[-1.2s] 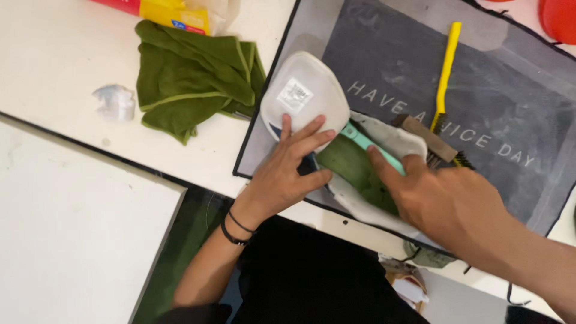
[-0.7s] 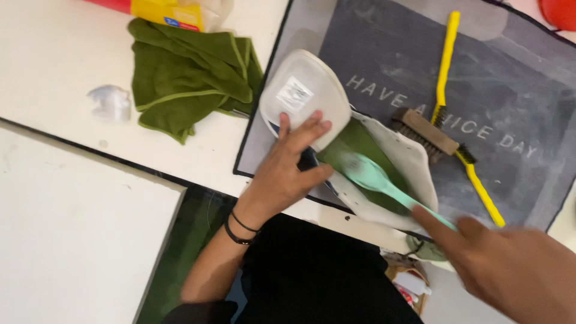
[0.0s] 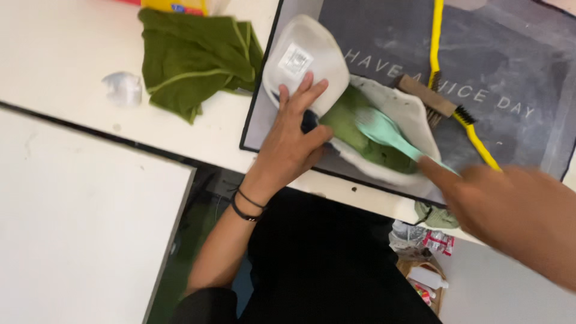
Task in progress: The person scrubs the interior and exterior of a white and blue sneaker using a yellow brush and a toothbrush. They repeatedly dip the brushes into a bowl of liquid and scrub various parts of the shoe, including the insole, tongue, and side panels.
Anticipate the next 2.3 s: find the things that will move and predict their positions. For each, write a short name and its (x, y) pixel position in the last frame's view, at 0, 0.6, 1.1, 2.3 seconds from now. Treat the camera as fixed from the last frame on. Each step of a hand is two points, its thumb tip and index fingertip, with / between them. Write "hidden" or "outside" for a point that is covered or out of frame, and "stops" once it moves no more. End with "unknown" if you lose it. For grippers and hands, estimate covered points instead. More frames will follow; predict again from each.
mint green long-handled brush: (414, 153) (369, 120) (411, 131) outside
white and blue sneaker with green insole: (349, 112) (338, 113) (349, 110) (354, 113)
left hand: (325, 143)/(325, 144) (322, 144)/(321, 146) (323, 133)/(320, 133) (332, 152)/(347, 94)
right hand: (449, 196)/(418, 163) (400, 154)/(380, 132) (446, 169)/(411, 132) outside

